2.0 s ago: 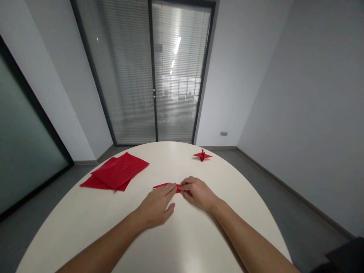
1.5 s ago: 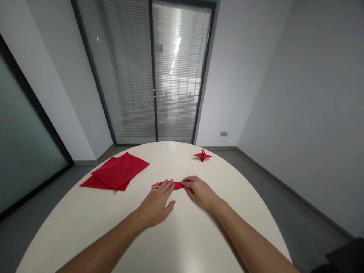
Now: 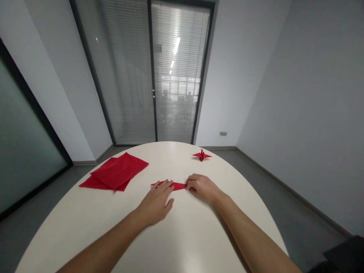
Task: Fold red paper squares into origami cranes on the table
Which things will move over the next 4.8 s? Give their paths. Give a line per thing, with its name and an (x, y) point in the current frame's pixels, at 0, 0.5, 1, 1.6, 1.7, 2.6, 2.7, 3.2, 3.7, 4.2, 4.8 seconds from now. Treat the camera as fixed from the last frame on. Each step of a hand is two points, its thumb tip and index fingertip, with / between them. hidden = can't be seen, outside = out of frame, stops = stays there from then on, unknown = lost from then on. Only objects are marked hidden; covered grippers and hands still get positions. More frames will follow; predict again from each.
red origami paper crane: (176, 186) (176, 185) (173, 186) (173, 186) (173, 186) (175, 192) (175, 194) stops
left hand: (172, 200)/(176, 188) (174, 203)/(178, 187) (173, 199)/(171, 183) (169, 197)/(172, 183) (169, 196)/(173, 184) (169, 195)/(173, 187) (170, 196)/(175, 187) (172, 199)/(178, 193) (171, 194)/(174, 196) (170, 194)/(172, 181) (172, 195)/(174, 191)
right hand: (191, 187)/(187, 192) (190, 187)/(185, 186) (173, 198)/(175, 183) (174, 199)/(174, 184) (175, 198)/(176, 183) (184, 193)/(182, 196) (185, 195)/(182, 197) (185, 196)/(179, 196) (179, 190)/(178, 193) (180, 191)/(176, 186) (179, 192)/(177, 192)

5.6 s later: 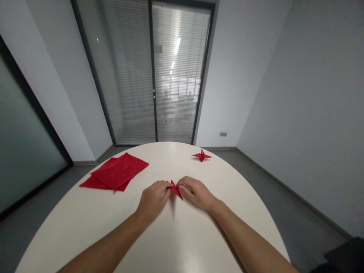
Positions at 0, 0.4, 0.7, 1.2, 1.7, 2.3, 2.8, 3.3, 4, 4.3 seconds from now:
left hand: (168, 189)/(173, 187) (168, 186)/(171, 184) (169, 186)/(171, 183) (170, 186)/(175, 185) (171, 186)/(173, 183) (172, 188)/(173, 187) (174, 196)/(178, 197) (172, 196)/(174, 195) (171, 194)/(175, 189) (171, 194)/(178, 188)
right hand: (180, 187)/(177, 188) (178, 190)/(175, 184) (179, 185)/(175, 184) (181, 182)/(177, 184) (178, 184)/(176, 180) (179, 185)/(177, 180) (182, 190)/(178, 192) (184, 193)/(178, 191) (179, 196)/(175, 196) (179, 195)/(177, 193)

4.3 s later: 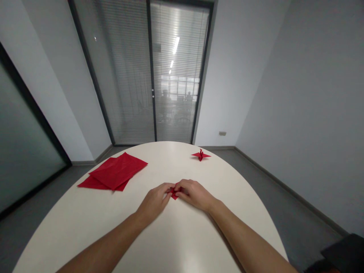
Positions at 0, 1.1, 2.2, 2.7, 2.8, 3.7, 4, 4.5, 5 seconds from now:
red origami paper crane: (174, 193) (174, 194) (174, 185) (173, 183) (173, 183) (173, 184) stops
left hand: (170, 194)/(177, 188) (169, 193)/(173, 192) (169, 189)/(170, 182) (170, 187)/(170, 184) (171, 187)/(170, 185) (170, 186)/(168, 183) (170, 187)/(169, 186) (168, 188)/(171, 187) (171, 189)/(171, 187)
right hand: (177, 194)/(175, 193) (176, 193)/(176, 192) (177, 186)/(179, 172) (174, 191)/(174, 178) (174, 190)/(175, 178) (177, 188)/(180, 183) (178, 189)/(179, 186) (180, 189)/(176, 188) (176, 190)/(177, 185)

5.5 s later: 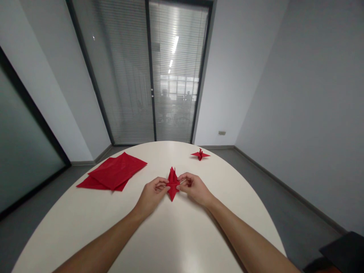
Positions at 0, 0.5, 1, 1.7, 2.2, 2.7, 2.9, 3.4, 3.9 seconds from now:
right hand: (176, 188)/(178, 181) (176, 187)/(176, 181) (177, 186)/(176, 184) (176, 187)/(175, 187) (175, 188)/(173, 188) (177, 183)/(175, 183) (177, 183)/(174, 183) (177, 183)/(173, 183) (182, 177)/(179, 170)

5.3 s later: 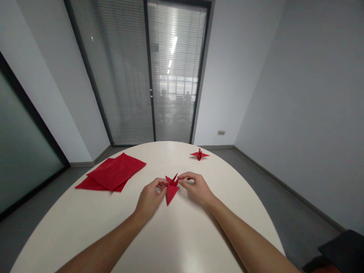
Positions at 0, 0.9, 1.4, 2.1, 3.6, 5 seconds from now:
red origami paper crane: (172, 189) (173, 191) (173, 192) (173, 192) (170, 186) (201, 166)
right hand: (179, 180)/(177, 179) (179, 180)/(178, 180) (178, 182)/(176, 182) (178, 181)/(180, 179) (176, 184)/(176, 175) (203, 169)/(206, 165)

